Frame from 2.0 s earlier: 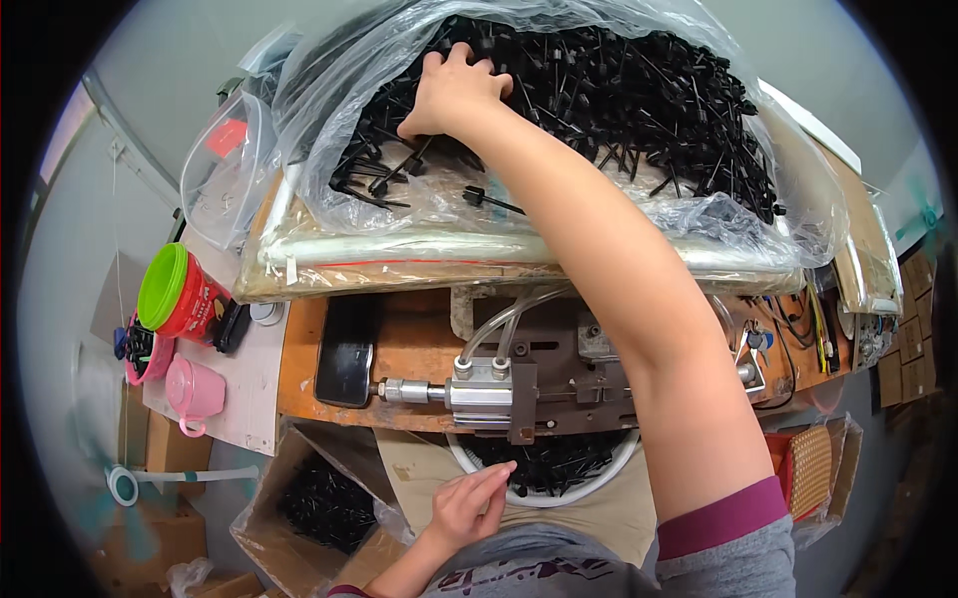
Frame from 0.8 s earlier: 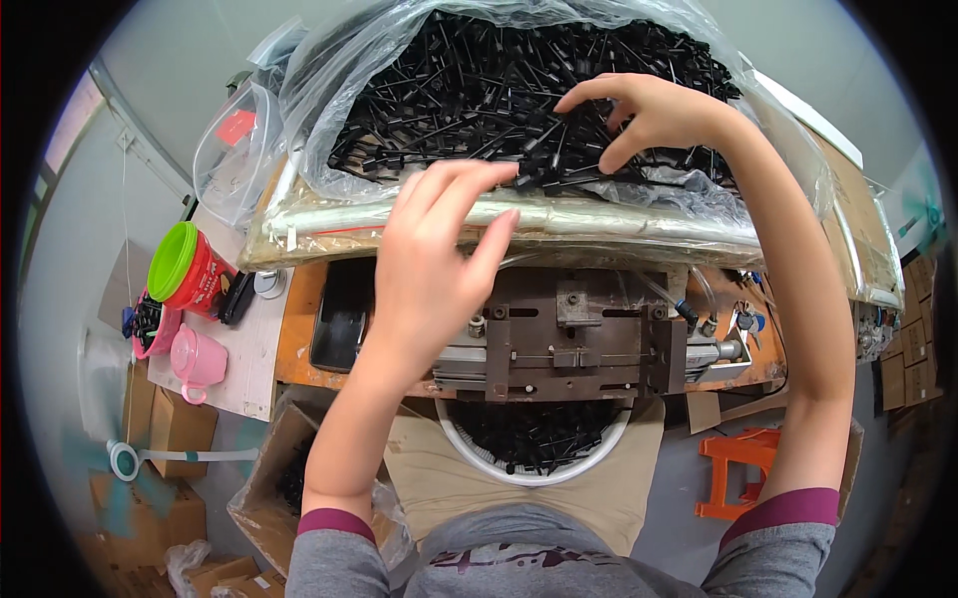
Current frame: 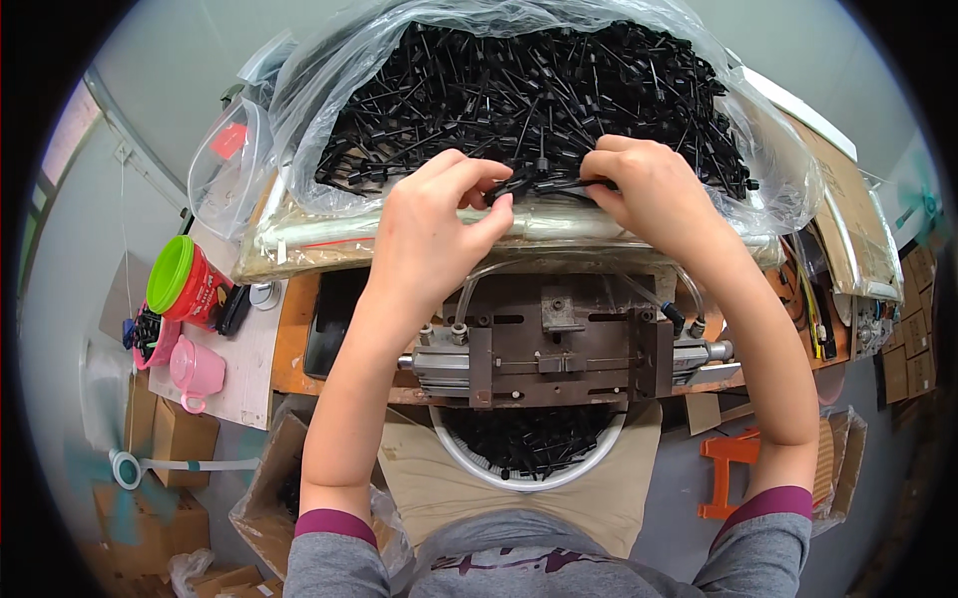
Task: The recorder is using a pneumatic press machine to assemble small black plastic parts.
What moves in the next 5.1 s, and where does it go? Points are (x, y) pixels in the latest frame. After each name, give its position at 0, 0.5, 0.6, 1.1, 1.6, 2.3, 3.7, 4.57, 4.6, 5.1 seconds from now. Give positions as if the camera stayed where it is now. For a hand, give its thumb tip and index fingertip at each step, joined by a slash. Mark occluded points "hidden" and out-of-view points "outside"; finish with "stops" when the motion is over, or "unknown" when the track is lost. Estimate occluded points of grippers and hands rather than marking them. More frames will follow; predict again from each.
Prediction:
black plastic applicator wand: (512, 184) (469, 223) (482, 243) (566, 366) (564, 364) hidden hidden hidden hidden hidden
black plastic applicator wand: (581, 184) (626, 148) (675, 170) (708, 288) (667, 332) (564, 364) hidden hidden hidden hidden
black plastic applicator wand: hidden hidden hidden hidden hidden (544, 191) (566, 356) hidden hidden hidden
black plastic applicator wand: hidden hidden hidden hidden hidden hidden hidden (638, 197) (644, 202) (561, 361)
left hand: (499, 199)/(505, 167) (474, 262)/(472, 222) (486, 291)/(484, 247) (556, 431)/(563, 408) (558, 426)/(563, 406) (542, 203)/(544, 172) (556, 431)/(562, 407) (650, 279)/(653, 255) (652, 281)/(654, 260) (560, 435)/(565, 407)
right hand: (595, 186)/(594, 176) (629, 183)/(617, 170) (658, 180)/(641, 173) (702, 307)/(682, 234) (649, 380)/(669, 337) (577, 428)/(574, 415) (685, 184)/(680, 167) (680, 200)/(673, 184) (682, 200)/(675, 184) (685, 207)/(681, 186)

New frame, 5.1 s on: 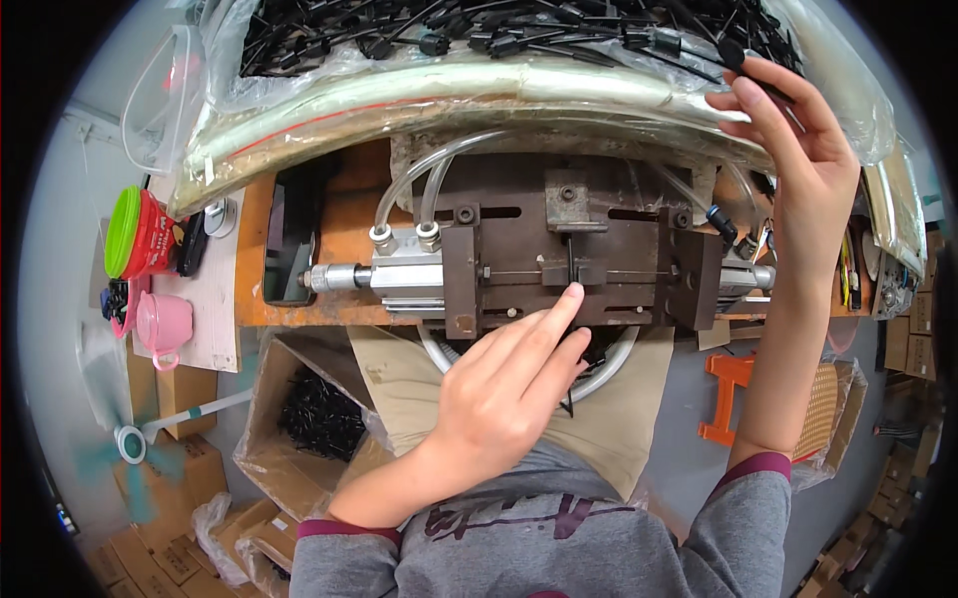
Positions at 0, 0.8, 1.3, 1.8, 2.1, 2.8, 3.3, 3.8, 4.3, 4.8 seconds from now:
black plastic applicator wand: (732, 52) (721, 158) (595, 305) (575, 269) (575, 271) hidden hidden hidden hidden hidden
black plastic applicator wand: hidden (661, 157) (666, 206) (662, 220) (659, 274) (575, 281) (577, 271) hidden hidden hidden
black plastic applicator wand: hidden (685, 134) (686, 213) (686, 229) (689, 262) (686, 265) (694, 309) (574, 278) (575, 273) hidden
black plastic applicator wand: hidden hidden hidden hidden hidden hidden hidden (509, 34) (530, 73) (571, 272)
left hand: (569, 368)/(577, 335) (653, 307)/(663, 204) (581, 386)/(586, 347) (567, 351)/(575, 327) (570, 361)/(577, 332) (570, 362)/(577, 334) (569, 356)/(575, 327) (502, 48)/(507, 13) (511, 92)/(519, 65) (552, 387)/(565, 347)
right hand: (749, 88)/(739, 64) (715, 218)/(731, 171) (682, 266)/(703, 234) (683, 284)/(706, 250) (700, 325)/(707, 281) (715, 319)/(712, 278) (654, 386)/(688, 332) (583, 359)/(587, 341) (580, 350)/(592, 328) (560, 45)/(549, 15)

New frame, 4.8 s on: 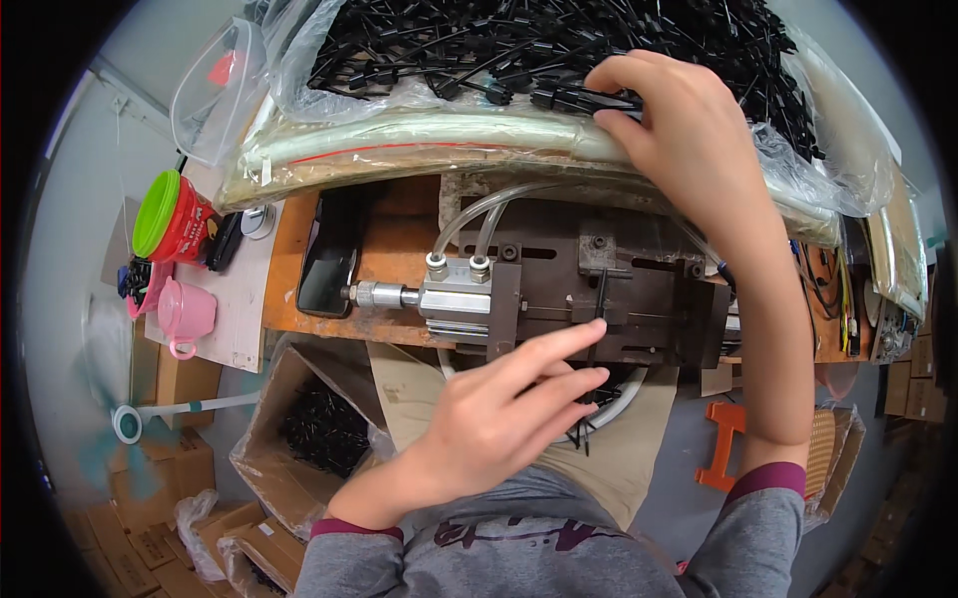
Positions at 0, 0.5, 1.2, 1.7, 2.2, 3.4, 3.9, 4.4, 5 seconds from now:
black plastic applicator wand: (599, 100) (621, 115) hidden hidden (617, 413) (600, 327) hidden hidden hidden
black plastic applicator wand: hidden hidden hidden hidden hidden (667, 355) (603, 314) (600, 323) hidden
black plastic applicator wand: hidden hidden hidden hidden hidden (702, 328) (752, 374) (681, 341) (601, 315)
black plastic applicator wand: hidden hidden hidden hidden hidden (716, 362) (758, 362) (692, 419) (718, 413)
left hand: (575, 411)/(591, 375) (589, 388)/(594, 367) (625, 355)/(610, 347) (635, 391)/(618, 337) (603, 430)/(598, 389) (615, 432)/(640, 400) (588, 391)/(590, 369) (614, 427)/(624, 376) (587, 396)/(598, 369)
right hand: (609, 110)/(602, 82) (651, 123)/(640, 93) (737, 108)/(731, 94) (647, 158)/(652, 143) (620, 336)/(610, 314) (653, 363)/(663, 321) (706, 348)/(701, 316) (673, 358)/(683, 336) (677, 386)/(713, 328)

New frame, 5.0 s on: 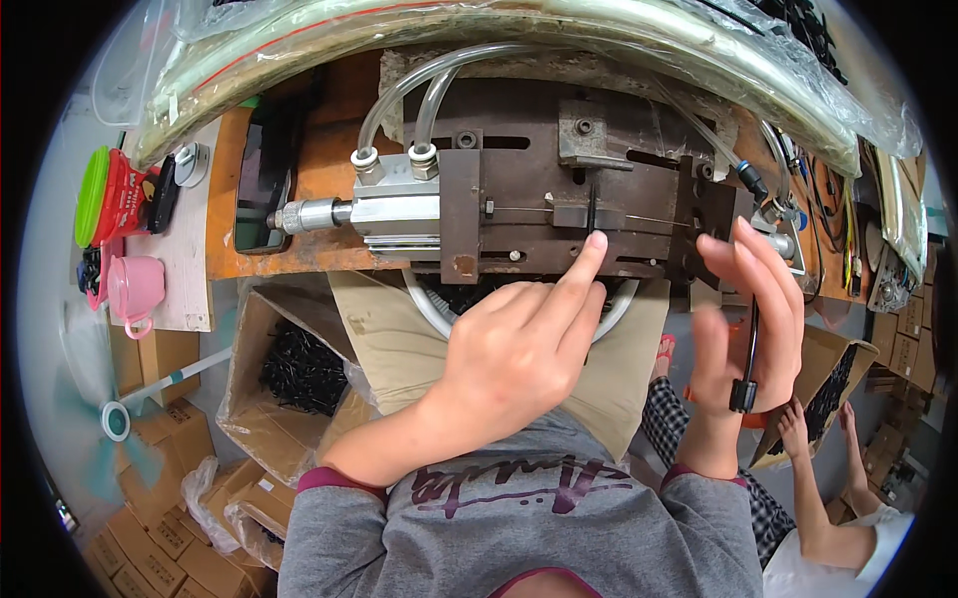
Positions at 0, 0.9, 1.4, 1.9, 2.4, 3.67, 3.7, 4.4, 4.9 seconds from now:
black plastic applicator wand: (748, 356) (610, 226) (584, 206) hidden hidden hidden hidden hidden hidden
black plastic applicator wand: hidden hidden hidden hidden hidden hidden hidden (727, 201) (687, 239)
black plastic applicator wand: hidden hidden hidden hidden hidden hidden hidden (619, 226) (519, 261)
black plastic applicator wand: hidden hidden hidden hidden hidden hidden hidden (619, 249) (527, 287)
left hand: (577, 320)/(591, 287) (545, 403)/(550, 377) (542, 390)/(546, 368) (565, 386)/(587, 324) (555, 384)/(571, 346) (546, 392)/(563, 360) (548, 393)/(564, 360) (521, 374)/(494, 214) (477, 323)/(482, 255)
right hand: (697, 316)/(742, 244) (583, 312)/(609, 295) (575, 301)/(589, 284) outside outside unknown

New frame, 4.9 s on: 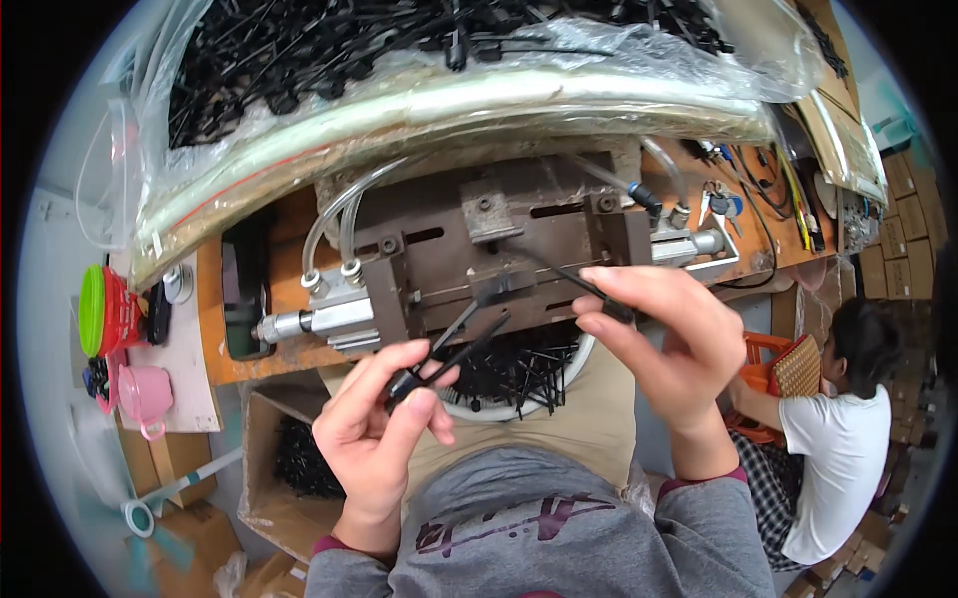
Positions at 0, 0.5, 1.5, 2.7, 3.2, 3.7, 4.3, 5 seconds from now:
black plastic applicator wand: (576, 281) (511, 285) hidden hidden hidden hidden hidden hidden
black plastic applicator wand: (446, 336) (429, 322) (549, 315) hidden hidden hidden hidden hidden
black plastic applicator wand: (457, 356) (436, 349) (559, 327) (512, 282) (511, 267) (513, 281) hidden hidden
black plastic applicator wand: hidden hidden hidden hidden hidden outside (529, 350) (511, 275)
black plastic applicator wand: hidden hidden hidden hidden hidden outside (532, 269) (596, 307)
black plastic applicator wand: hidden hidden hidden hidden hidden outside (568, 346) (674, 278)
left hand: (423, 392)/(416, 338) (404, 384)/(383, 320) (513, 416)/(524, 354) (516, 372)/(512, 348) (518, 358)/(514, 337) (532, 380)/(524, 355) (540, 399)/(524, 353) (518, 358)/(518, 331)
right hand: (584, 318)/(592, 278) (526, 356)/(519, 328) (538, 397)/(555, 354) (496, 30)/outside (500, 19)/outside outside (569, 325)/(544, 284) (635, 295)/(630, 274)

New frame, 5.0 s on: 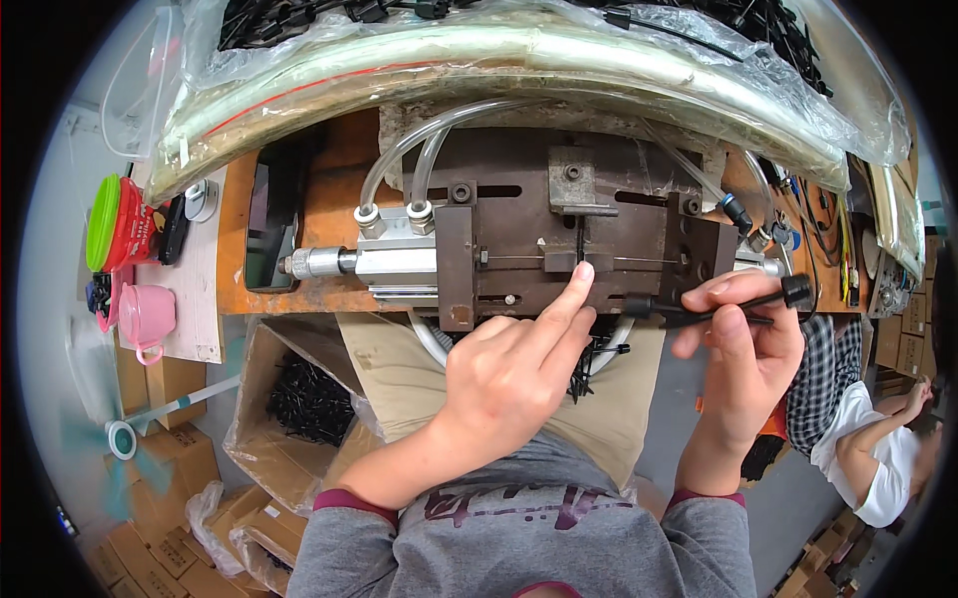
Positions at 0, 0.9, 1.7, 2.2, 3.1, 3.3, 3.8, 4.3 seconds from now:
black plastic applicator wand: (674, 311) (582, 258) (554, 294) (544, 331) (557, 362) (572, 376) (210, 260) (64, 195)
black plastic applicator wand: (756, 302) (766, 300) (591, 274) (582, 267) (578, 276) (579, 366) hidden hidden
left hand: (569, 342)/(578, 315) (575, 351)/(571, 327) (554, 403)/(541, 364) (545, 426)/(520, 383) (544, 447)/(536, 407) (562, 452)/(555, 416) (582, 512)/(593, 496) unknown
right hand: (716, 308)/(715, 286) (795, 339)/(756, 264) (584, 351)/(598, 328) (574, 344)/(581, 318) (590, 338)/(591, 315) (601, 326)/(584, 314) (773, 211)/(748, 215) (778, 290)/(735, 269)

